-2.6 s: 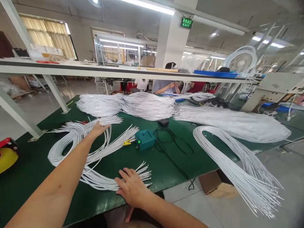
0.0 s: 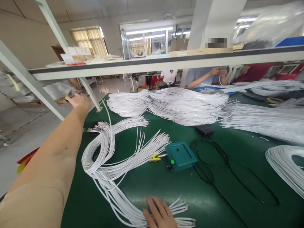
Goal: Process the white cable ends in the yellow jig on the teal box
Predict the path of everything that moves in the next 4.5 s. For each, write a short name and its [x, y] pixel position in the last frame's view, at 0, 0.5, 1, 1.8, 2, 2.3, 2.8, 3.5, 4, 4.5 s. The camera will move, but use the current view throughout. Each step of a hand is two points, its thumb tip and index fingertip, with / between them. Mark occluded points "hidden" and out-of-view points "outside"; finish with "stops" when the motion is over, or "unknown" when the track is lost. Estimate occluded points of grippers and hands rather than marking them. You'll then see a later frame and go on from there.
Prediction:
red-handled scissors: hidden [158, 142] [239, 166] [210, 169] [210, 169] [203, 170] [153, 160] [147, 170] stops
short clear plastic tube: hidden hidden hidden hidden [189, 45] [172, 116] [142, 146] [138, 154] [140, 156] [141, 157]
left hand: [91, 97]/[91, 97] [161, 141]/[161, 133] [227, 156]/[223, 157] [182, 56]/[182, 56] [189, 49]/[183, 50] [175, 115]/[174, 115] [142, 148]/[142, 144] [140, 154]/[136, 154] [141, 156]/[140, 156] [142, 157]/[140, 156]
right hand: outside/[142, 207] [169, 162]/[163, 151] [227, 159]/[221, 151] [203, 164]/[194, 162] [204, 165]/[195, 163] [197, 167]/[191, 164] [147, 156]/[153, 159] [142, 167]/[150, 170] stops

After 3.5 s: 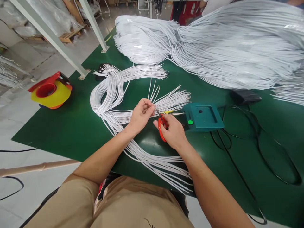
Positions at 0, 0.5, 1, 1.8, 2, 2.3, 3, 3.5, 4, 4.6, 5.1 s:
short clear plastic tube: [153, 107] [155, 110] [156, 111] [151, 102] [147, 101] [151, 106] [157, 111] stops
left hand: [156, 107]/[150, 106] [157, 110]/[155, 109] [157, 111]/[155, 110] [152, 107]/[151, 98] [149, 104]/[149, 97] [153, 107]/[149, 102] [158, 109]/[152, 109] stops
right hand: [155, 121]/[163, 126] [154, 121]/[163, 128] [154, 121]/[163, 127] [156, 119]/[161, 125] [158, 117]/[158, 124] [158, 117]/[156, 124] [156, 120]/[164, 127] [156, 120]/[162, 126] [156, 121]/[163, 126] [154, 121]/[166, 127] [154, 120]/[166, 128]

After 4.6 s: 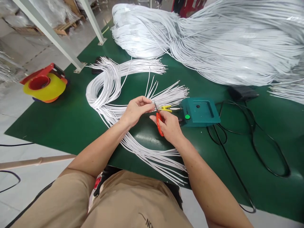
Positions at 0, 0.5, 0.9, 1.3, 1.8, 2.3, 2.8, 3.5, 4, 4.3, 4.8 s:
left hand: [156, 106]/[150, 104] [155, 104]/[151, 103] [154, 105]/[151, 104] [154, 107]/[152, 106] [149, 103]/[150, 98] [155, 105]/[153, 102] stops

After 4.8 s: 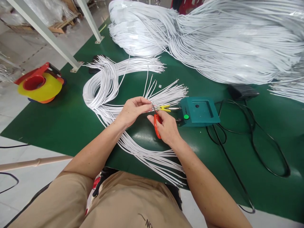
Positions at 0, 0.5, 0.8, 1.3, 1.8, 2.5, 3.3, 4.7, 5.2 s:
red-handled scissors: [156, 122] [156, 122] [156, 123] [156, 123] [154, 123] [152, 128] [155, 128] [153, 128] [152, 126]
short clear plastic tube: [151, 104] [150, 104] [149, 105] [148, 106] [142, 101] [142, 86] hidden hidden hidden
left hand: [154, 106]/[150, 104] [152, 105]/[149, 104] [152, 106]/[149, 106] [150, 107]/[148, 106] [144, 101]/[144, 100] [144, 83]/[144, 82] unknown
right hand: [149, 116]/[160, 122] [148, 116]/[161, 124] [148, 116]/[161, 123] [147, 117]/[161, 125] [145, 119]/[158, 127] [148, 128]/[155, 126] [158, 128]/[158, 124] [156, 129]/[154, 128] [158, 128]/[154, 126]

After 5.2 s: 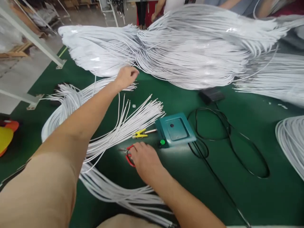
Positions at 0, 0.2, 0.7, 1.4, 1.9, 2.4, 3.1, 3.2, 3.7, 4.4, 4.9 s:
red-handled scissors: [130, 155] [127, 157] [129, 160] [138, 160] stops
small clear plastic piece: [134, 106] [131, 110] [120, 125] [118, 151] [134, 148] stops
small clear plastic piece: [137, 72] [135, 103] [122, 125] [119, 148] hidden hidden hidden [132, 142] stops
left hand: [136, 76]/[138, 76] [133, 103]/[136, 103] [120, 129]/[121, 121] [119, 154]/[122, 148] [130, 140]/[132, 128] [132, 140]/[134, 127] [129, 139]/[134, 129] [126, 138]/[134, 130] [133, 135]/[135, 131] [130, 137]/[134, 134] [127, 137]/[129, 135]
right hand: [136, 157]/[133, 154] [132, 155]/[131, 153] [136, 159]/[134, 155] [142, 134]/[141, 130] [143, 133]/[144, 127] [143, 132]/[145, 131] [144, 133]/[145, 131] [144, 133]/[145, 132] [144, 133]/[144, 132] [142, 135]/[143, 134] [142, 135]/[144, 134]

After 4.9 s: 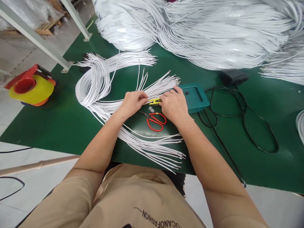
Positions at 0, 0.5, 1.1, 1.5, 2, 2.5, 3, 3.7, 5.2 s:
small clear plastic piece: [150, 108] [150, 108] [150, 109] [147, 100] [148, 101] stops
left hand: [148, 101]/[148, 100] [138, 96]/[140, 91] [148, 108]/[151, 100] [147, 103]/[148, 98] [147, 103]/[150, 98] [147, 103]/[148, 97] [148, 102]/[149, 100] [147, 101]/[148, 100] [150, 100]/[154, 96]

